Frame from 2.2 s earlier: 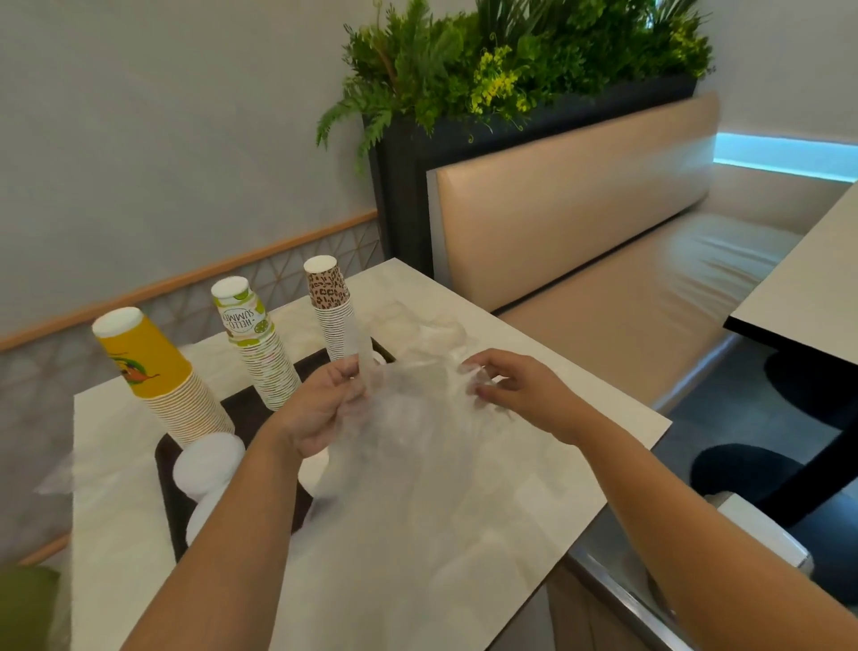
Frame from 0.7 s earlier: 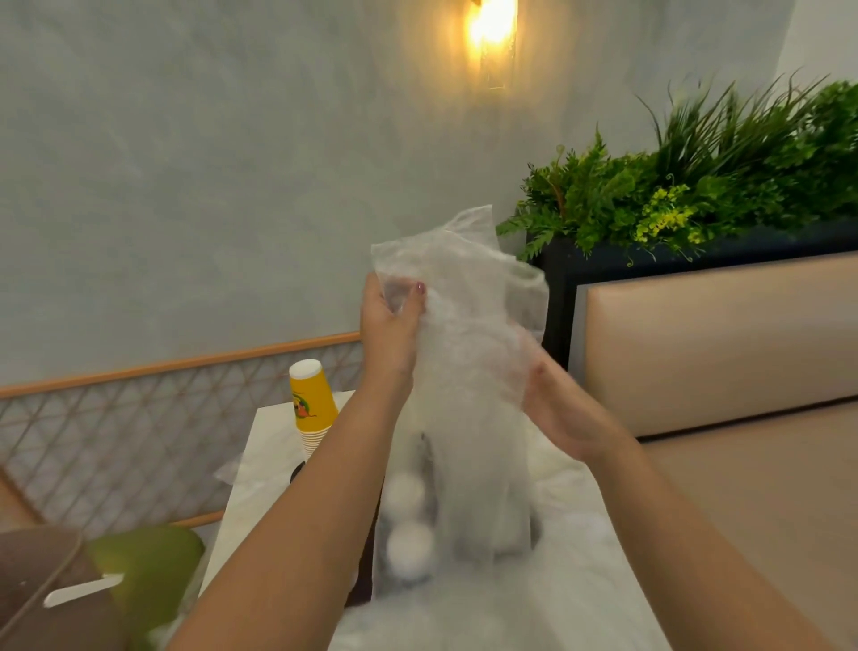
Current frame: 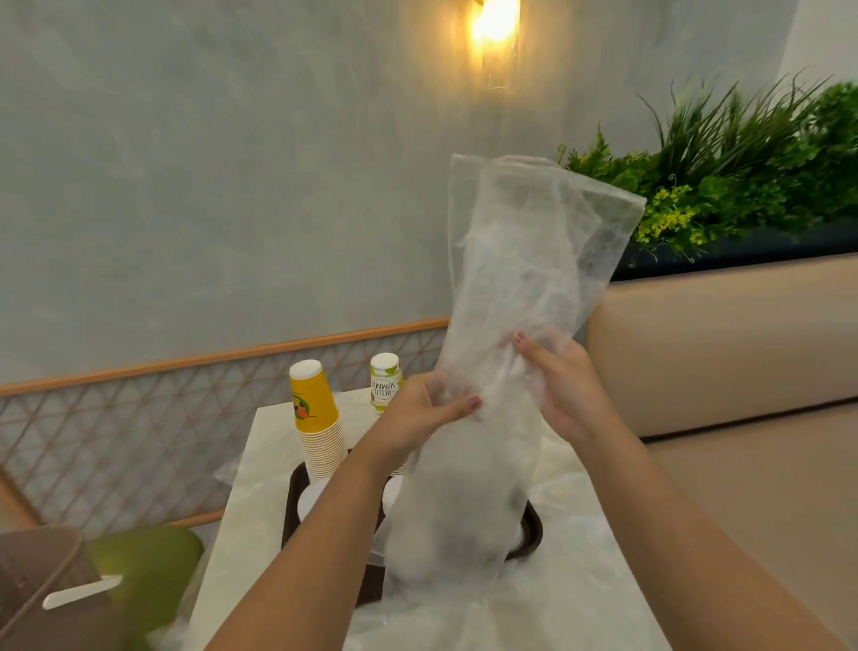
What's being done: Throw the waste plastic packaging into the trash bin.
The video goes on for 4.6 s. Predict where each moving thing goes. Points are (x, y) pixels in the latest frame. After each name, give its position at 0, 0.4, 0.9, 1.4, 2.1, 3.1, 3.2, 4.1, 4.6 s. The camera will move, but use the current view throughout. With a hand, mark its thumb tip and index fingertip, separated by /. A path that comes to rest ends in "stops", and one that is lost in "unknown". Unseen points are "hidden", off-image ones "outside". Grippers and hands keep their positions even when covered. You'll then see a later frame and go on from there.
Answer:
bunch of long clear plastic sleeves: (493, 369) (473, 379) (477, 411) (467, 404) (484, 404) (504, 422) (501, 429) (499, 372) (494, 411)
left hand: (478, 402)/(481, 390) (445, 350)/(411, 325) (472, 381)/(470, 349) (459, 363)/(457, 350) (472, 392)/(471, 372) (480, 393)/(492, 379) (478, 386)/(493, 376) (505, 372)/(476, 321) (471, 373)/(481, 333)
right hand: (513, 333)/(504, 321) (493, 373)/(559, 317) (483, 402)/(491, 334) (489, 373)/(506, 354) (493, 376)/(502, 350) unknown

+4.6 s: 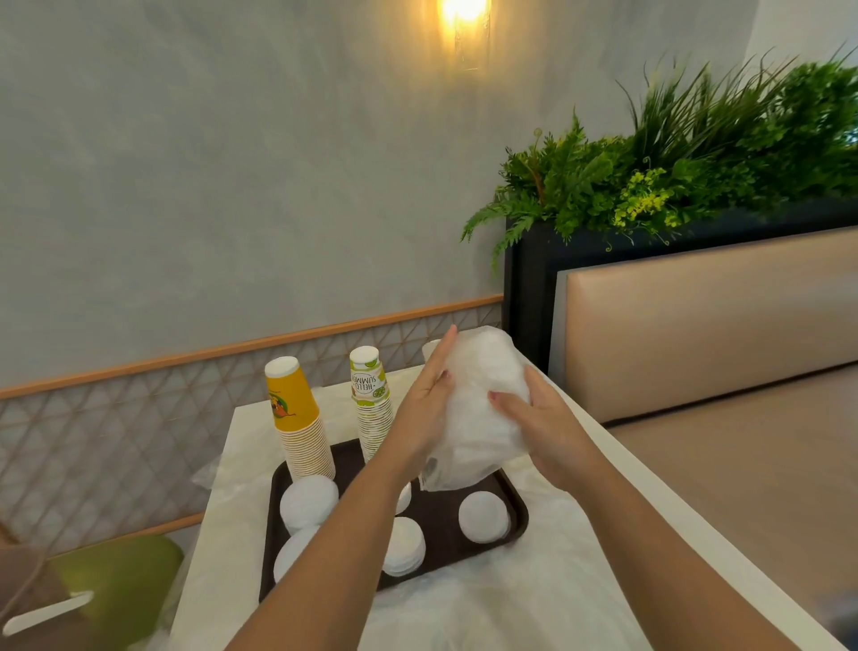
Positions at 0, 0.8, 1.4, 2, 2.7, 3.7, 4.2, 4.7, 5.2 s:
bunch of long clear plastic sleeves: (476, 403) (488, 410) (632, 509) outside outside hidden hidden hidden hidden
left hand: (451, 365)/(460, 324) (482, 440)/(472, 366) (607, 520)/(594, 502) outside outside outside outside outside/(606, 593) (551, 650)/(533, 619)
right hand: (485, 388)/(491, 363) (485, 437)/(506, 351) (633, 535)/(653, 502) outside outside outside outside (705, 634)/(687, 592) (582, 618)/(583, 548)

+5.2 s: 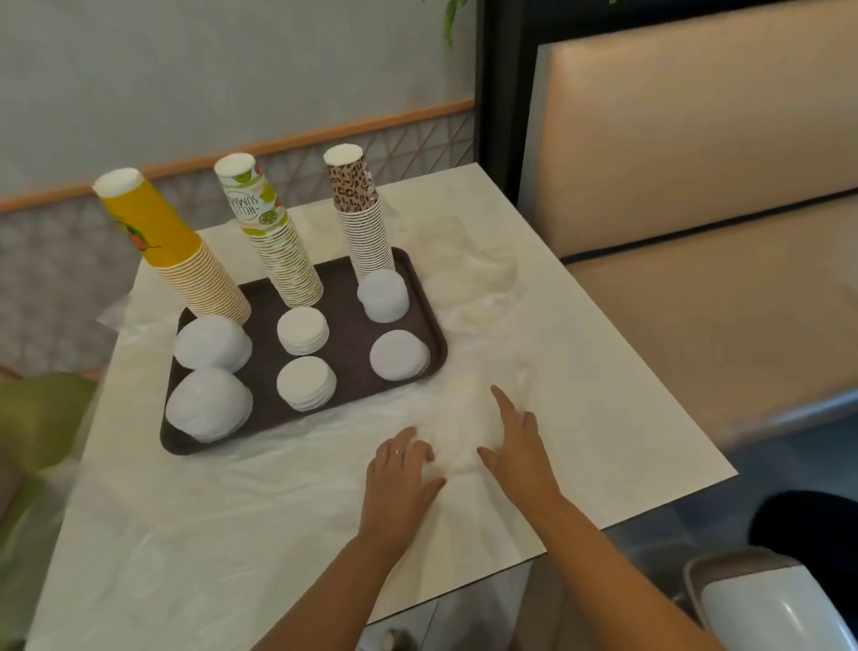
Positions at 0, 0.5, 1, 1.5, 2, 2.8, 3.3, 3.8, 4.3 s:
flat clear plastic bag: (469, 463) (470, 467) (489, 448) (485, 444) (482, 445) (478, 453) (528, 447) (529, 436) (517, 464)
left hand: (444, 473)/(433, 447) (393, 431)/(383, 440) (358, 390)/(348, 401) (384, 396)/(370, 406) (325, 410)/(333, 401) (342, 426)/(333, 409) (477, 482)/(463, 419) (476, 481)/(461, 429) (459, 332)/(452, 310)
right hand: (480, 447)/(494, 386) (520, 438)/(498, 411) (585, 430)/(557, 407) (511, 381)/(520, 357) (397, 411)/(394, 416) (513, 359)/(499, 362) (604, 372)/(578, 357) (632, 372)/(598, 354) (518, 304)/(515, 280)

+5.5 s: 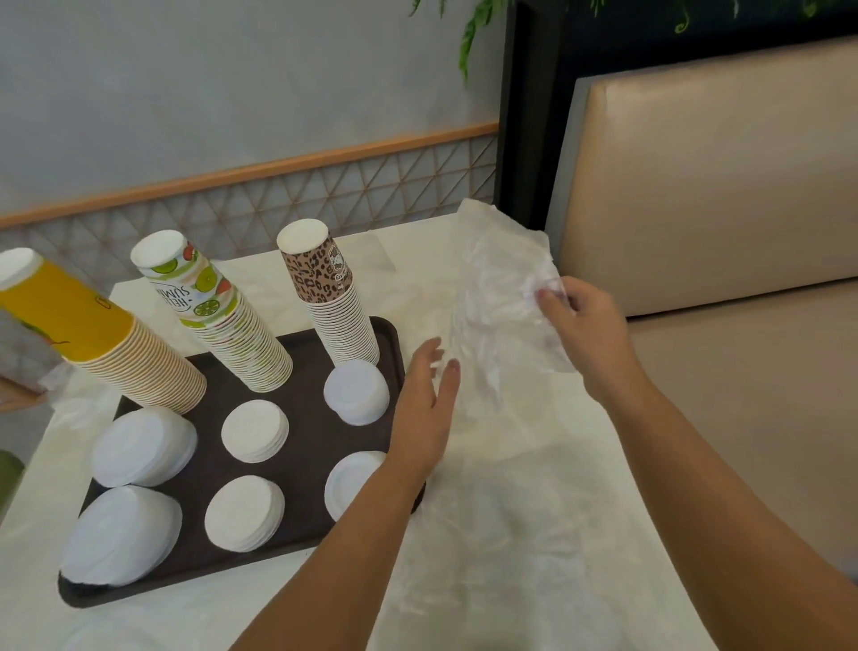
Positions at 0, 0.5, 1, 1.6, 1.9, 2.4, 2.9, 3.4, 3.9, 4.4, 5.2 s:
crumpled clear plastic bag: (507, 295) (529, 378) (525, 503) (546, 566) (584, 587) (523, 590) (475, 561) (495, 562) (501, 531) stops
left hand: (456, 356)/(440, 331) (437, 393)/(445, 398) (510, 480)/(529, 469) (365, 518)/(391, 557) (547, 623)/(501, 527) (412, 486)/(419, 518) (320, 596)/(327, 640) (430, 616)/(428, 578) (456, 610)/(440, 537) (396, 600)/(386, 550) (414, 356)/(412, 313)
right hand: (537, 289)/(539, 312) (615, 373)/(629, 367) (584, 454)/(594, 398) (668, 491)/(658, 501) (635, 547)/(615, 544) outside/(625, 642) (593, 531)/(601, 531) (596, 500)/(611, 463) (488, 580)/(488, 537) (546, 558)/(547, 498) (427, 365)/(429, 313)

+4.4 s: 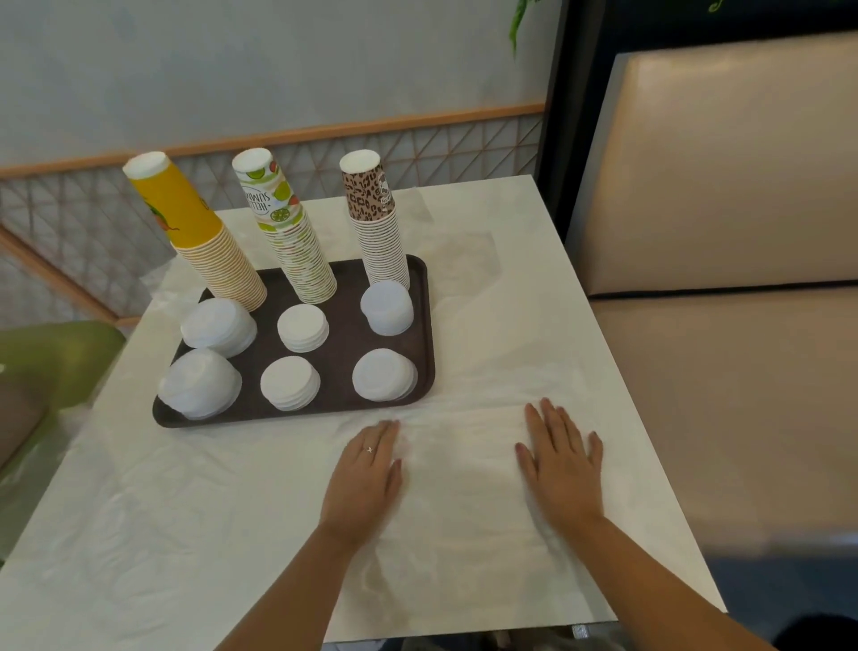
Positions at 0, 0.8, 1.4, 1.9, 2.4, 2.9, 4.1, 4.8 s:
clear plastic wrapper: (463, 266) (463, 266) (461, 279) (489, 297) (518, 245) (461, 291) (483, 287) (503, 347)
left hand: (398, 454)/(395, 424) (438, 288)/(442, 252) (435, 282)/(438, 259) (431, 292)/(434, 259) (473, 216)/(484, 240) (427, 238)/(420, 254) (440, 295)/(443, 293) (442, 360)/(453, 375)
right hand: (523, 443)/(534, 407) (448, 297)/(456, 254) (453, 272)/(449, 274) (519, 266)/(519, 272) (531, 217)/(528, 218) (483, 246)/(478, 242) (479, 221)/(478, 221) (565, 259)/(562, 272)

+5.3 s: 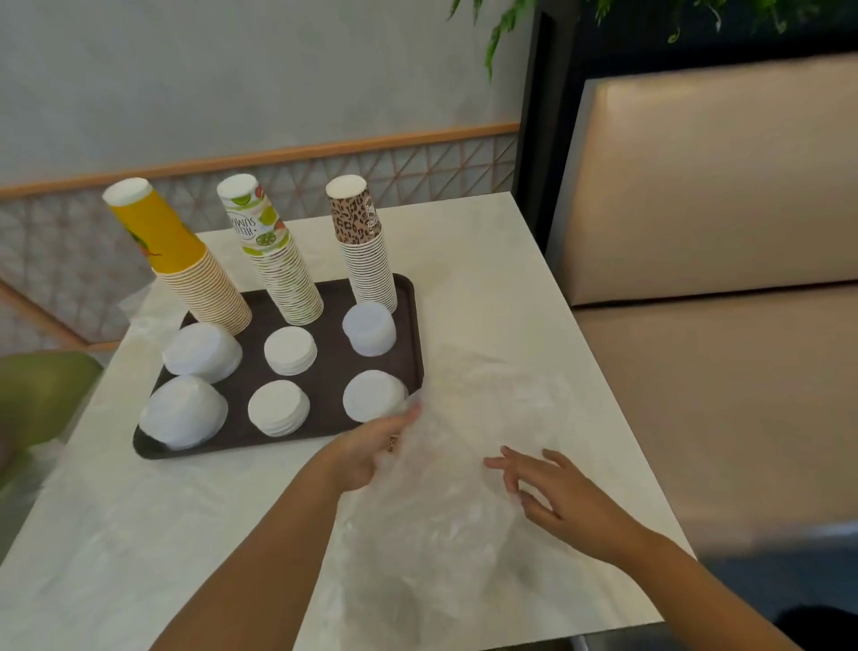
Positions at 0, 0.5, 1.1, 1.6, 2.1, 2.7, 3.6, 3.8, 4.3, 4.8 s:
clear plastic wrapper: (449, 477) (512, 432) (504, 487) (471, 509) (442, 477) (438, 491) (437, 506) stops
left hand: (426, 406)/(428, 438) (453, 411)/(485, 407) (421, 467)/(404, 448) (388, 461)/(382, 456) (315, 436)/(320, 455) (329, 426)/(325, 435) (420, 474)/(412, 434) (478, 512)/(435, 456) (387, 521)/(362, 462) (300, 501)/(304, 488)
right hand: (514, 494)/(504, 502) (571, 376)/(575, 279) (563, 404)/(550, 415) (569, 461)/(580, 456) (574, 421)/(564, 420) (523, 469)/(559, 412) (513, 478)/(533, 434) (511, 478)/(533, 433) (532, 471)/(558, 427) (423, 468)/(411, 446)

